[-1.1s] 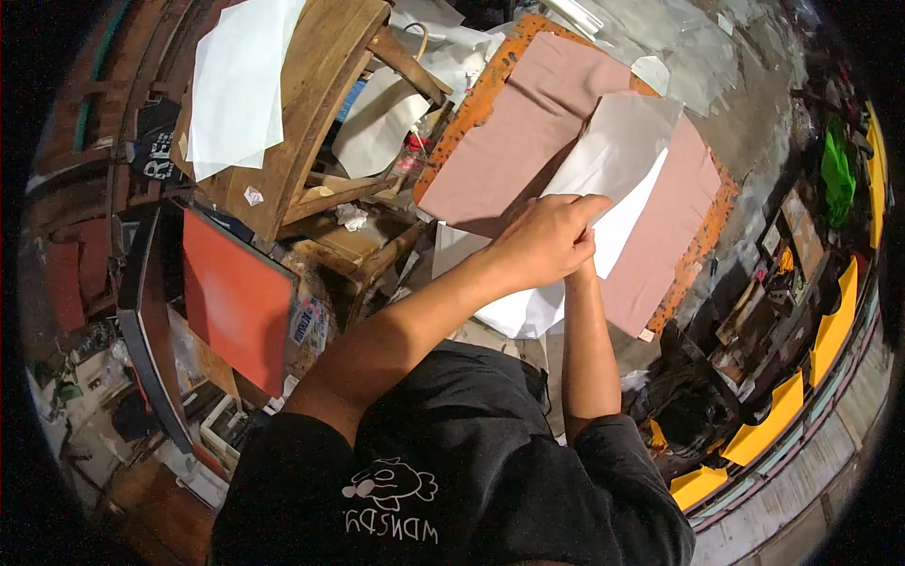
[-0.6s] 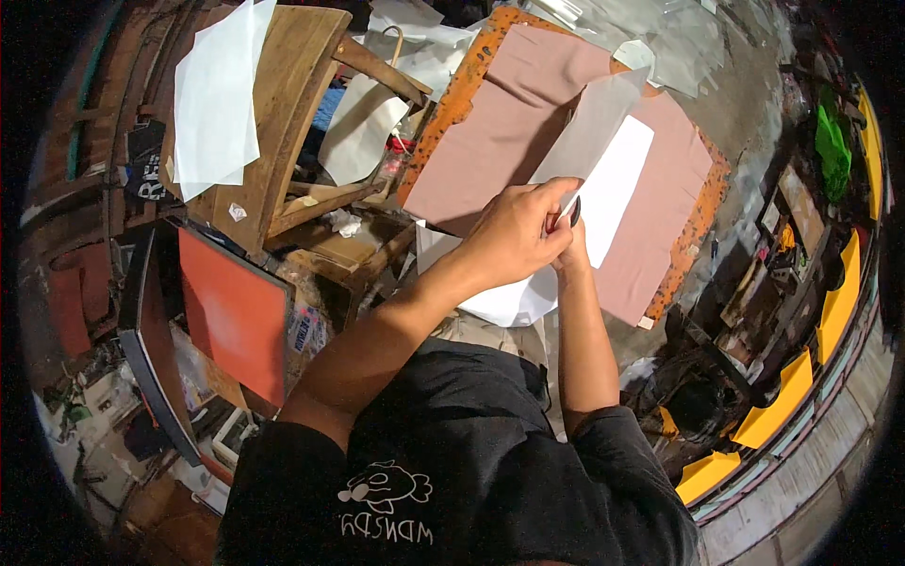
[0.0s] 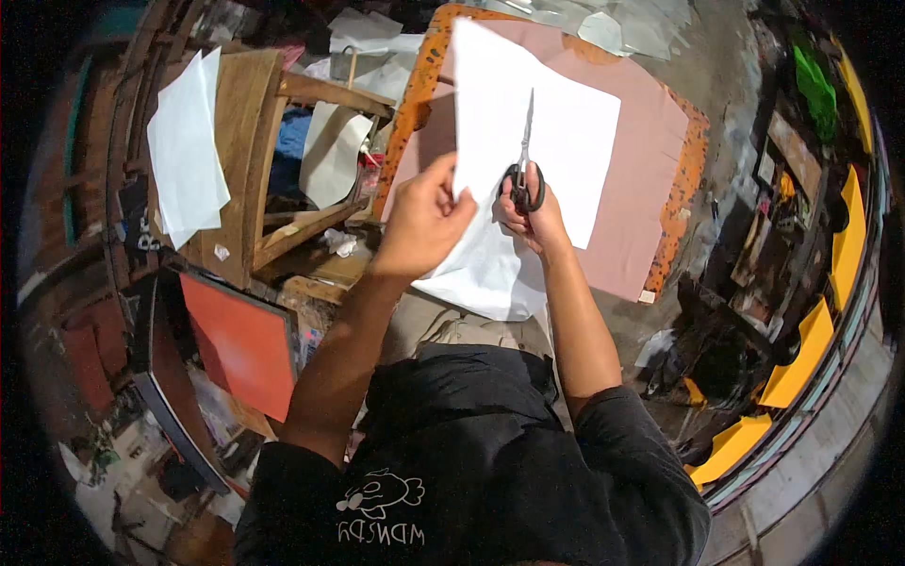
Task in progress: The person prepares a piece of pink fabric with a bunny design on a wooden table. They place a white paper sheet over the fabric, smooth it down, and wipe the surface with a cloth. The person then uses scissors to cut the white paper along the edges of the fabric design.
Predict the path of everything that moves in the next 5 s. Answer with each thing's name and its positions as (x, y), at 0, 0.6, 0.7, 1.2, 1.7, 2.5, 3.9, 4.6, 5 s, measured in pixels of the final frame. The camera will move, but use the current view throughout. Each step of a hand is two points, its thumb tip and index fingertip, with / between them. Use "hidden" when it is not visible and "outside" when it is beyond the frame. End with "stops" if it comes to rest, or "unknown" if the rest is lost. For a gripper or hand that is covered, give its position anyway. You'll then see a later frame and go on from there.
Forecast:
large white paper sheet: (502, 163) (489, 167) (487, 166) (492, 167) (490, 162) (493, 157) (468, 156) stops
black-handled scissors: (525, 156) (518, 154) (517, 153) (514, 149) (512, 149) (512, 139) (507, 135) stops
left hand: (468, 197)/(469, 163) (413, 170)/(414, 143) (411, 170)/(410, 143) (403, 171)/(401, 145) (400, 171)/(393, 138) (433, 124)/(430, 88) (410, 69)/(404, 71) (402, 70)/(396, 71) (404, 68)/(396, 68)
right hand: (535, 162)/(508, 191) (516, 161)/(501, 190) (515, 161)/(500, 190) (510, 157)/(496, 187) (507, 156)/(494, 186) (505, 145)/(498, 179) (496, 142)/(489, 175) stops

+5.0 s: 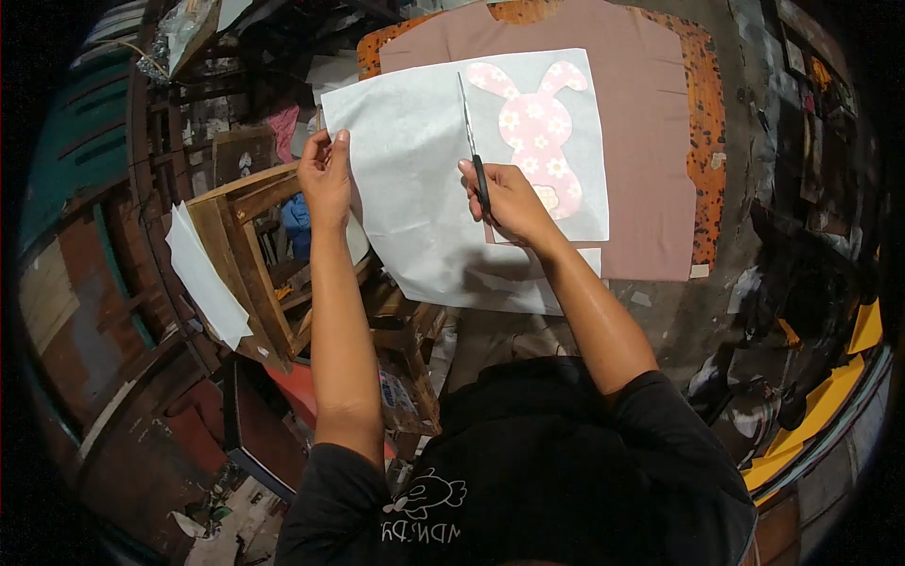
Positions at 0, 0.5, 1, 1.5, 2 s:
right hand: (462, 165)/(474, 198) (479, 163)/(479, 198) (484, 165)/(486, 197) (485, 167)/(489, 197) (482, 157)/(487, 188)

